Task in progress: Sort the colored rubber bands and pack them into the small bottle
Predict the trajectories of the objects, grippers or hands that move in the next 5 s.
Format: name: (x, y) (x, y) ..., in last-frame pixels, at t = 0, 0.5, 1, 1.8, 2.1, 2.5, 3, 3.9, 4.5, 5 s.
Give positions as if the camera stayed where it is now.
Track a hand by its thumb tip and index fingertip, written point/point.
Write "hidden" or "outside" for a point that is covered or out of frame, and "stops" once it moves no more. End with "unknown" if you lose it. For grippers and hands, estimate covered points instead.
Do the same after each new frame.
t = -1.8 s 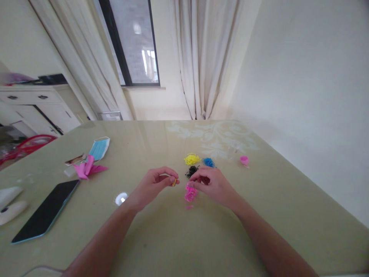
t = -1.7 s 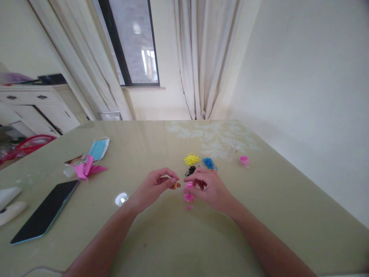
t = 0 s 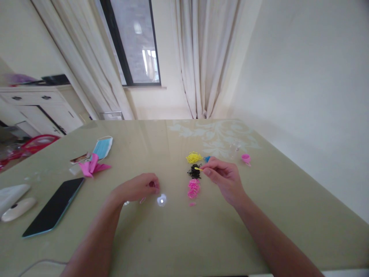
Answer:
yellow rubber band: (197, 168) (197, 157) hidden hidden hidden hidden hidden hidden hidden hidden
red rubber band: hidden hidden (181, 175) (202, 168) (203, 165) (208, 160) (215, 169) hidden hidden hidden
pink rubber band: hidden hidden hidden hidden hidden hidden hidden (182, 180) (200, 168) (200, 172)
left hand: (158, 190)/(157, 191) (176, 180)/(173, 183) (181, 174)/(180, 172) (144, 197)/(147, 189) (145, 197)/(145, 196) (149, 191)/(149, 192) (159, 175)/(157, 178) (182, 176)/(178, 174) (182, 179)/(181, 181) (178, 182)/(179, 185)
right hand: (204, 169)/(201, 170) (199, 157)/(198, 158) (189, 168)/(189, 168) (205, 164)/(204, 167) (207, 162)/(206, 165) (208, 160)/(208, 160) (214, 168)/(214, 170) (183, 180)/(185, 176) (203, 168)/(197, 169) (204, 173)/(200, 171)

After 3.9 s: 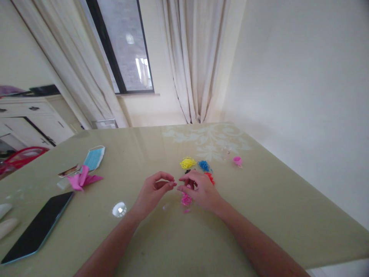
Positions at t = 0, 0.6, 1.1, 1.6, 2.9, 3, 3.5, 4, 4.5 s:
pink rubber band: (176, 187) (191, 174) (191, 179) (185, 188) hidden hidden hidden hidden hidden
pink rubber band: hidden hidden hidden (175, 182) (198, 181) (197, 179) (187, 186) hidden hidden
left hand: (176, 184)/(172, 181) (176, 186)/(175, 188) (173, 189)/(174, 193) (175, 182)/(175, 183) (178, 186)/(177, 193) (179, 187)/(178, 194) (189, 206)/(179, 200) (188, 206)/(184, 184) (188, 201)/(186, 188)
right hand: (177, 187)/(179, 183) (194, 175)/(189, 175) (195, 179)/(191, 177) (187, 190)/(183, 190) (199, 182)/(196, 181) (199, 181)/(196, 179) (188, 186)/(188, 188) (189, 185)/(187, 187) (194, 168)/(193, 170)

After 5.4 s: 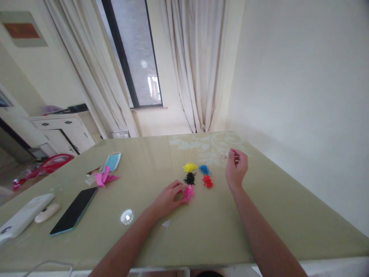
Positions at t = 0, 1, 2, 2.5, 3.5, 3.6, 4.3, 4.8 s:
small clear bottle: (225, 157) (204, 162) (163, 172) (165, 172) (168, 176) (168, 178) (171, 179) (171, 178)
left hand: (189, 201)/(190, 190) (180, 185)/(180, 179) (166, 175)/(162, 170) (167, 176)/(164, 164) (170, 177)/(167, 168) stops
right hand: (232, 152)/(231, 151) (201, 163)/(205, 159) (213, 171)/(213, 174) (210, 164)/(211, 168) (188, 187)/(188, 185) (188, 190)/(188, 187) (191, 195)/(189, 196) (191, 187)/(188, 187)

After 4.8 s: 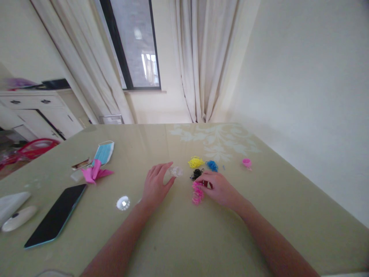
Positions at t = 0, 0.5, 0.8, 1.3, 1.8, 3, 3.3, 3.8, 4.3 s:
bunch of pink rubber bands: (197, 191) (197, 191) (196, 187) (185, 167) (181, 170) (170, 176) stops
small clump of pink rubber bands: hidden hidden hidden hidden hidden (194, 187) (193, 188) (192, 183) (186, 170)
right hand: (197, 185)/(194, 185) (198, 184)/(194, 184) (197, 179)/(195, 180) (186, 166)/(184, 167) (184, 169)/(185, 172) (196, 188)/(197, 187) (196, 189)/(194, 186) (197, 184)/(195, 187) (187, 172)/(187, 173)

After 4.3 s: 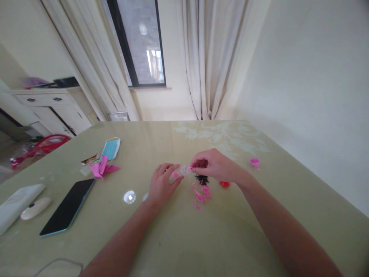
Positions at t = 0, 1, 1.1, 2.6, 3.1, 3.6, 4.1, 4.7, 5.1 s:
small clump of pink rubber bands: hidden hidden hidden hidden hidden (192, 192) (191, 166) (186, 168) (186, 168)
right hand: (193, 170)/(192, 172) (191, 168)/(192, 173) (191, 170)/(194, 174) (196, 191)/(201, 190) (201, 207)/(196, 196) (200, 197)/(196, 197) (193, 168)/(192, 168) (188, 167)/(187, 169) (189, 167)/(186, 169)

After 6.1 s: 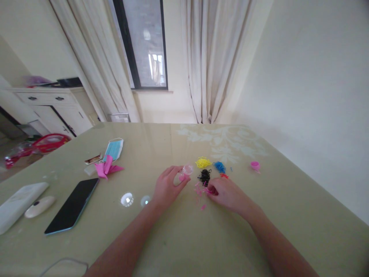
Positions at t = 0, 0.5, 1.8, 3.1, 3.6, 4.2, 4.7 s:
small clump of pink rubber bands: (208, 191) (208, 181) (203, 173) hidden hidden hidden hidden
right hand: (210, 192)/(211, 195) (207, 183)/(207, 184) (209, 171)/(206, 170) (205, 178)/(201, 180) (205, 175)/(202, 173) (200, 187)/(197, 191) (216, 184)/(210, 189)

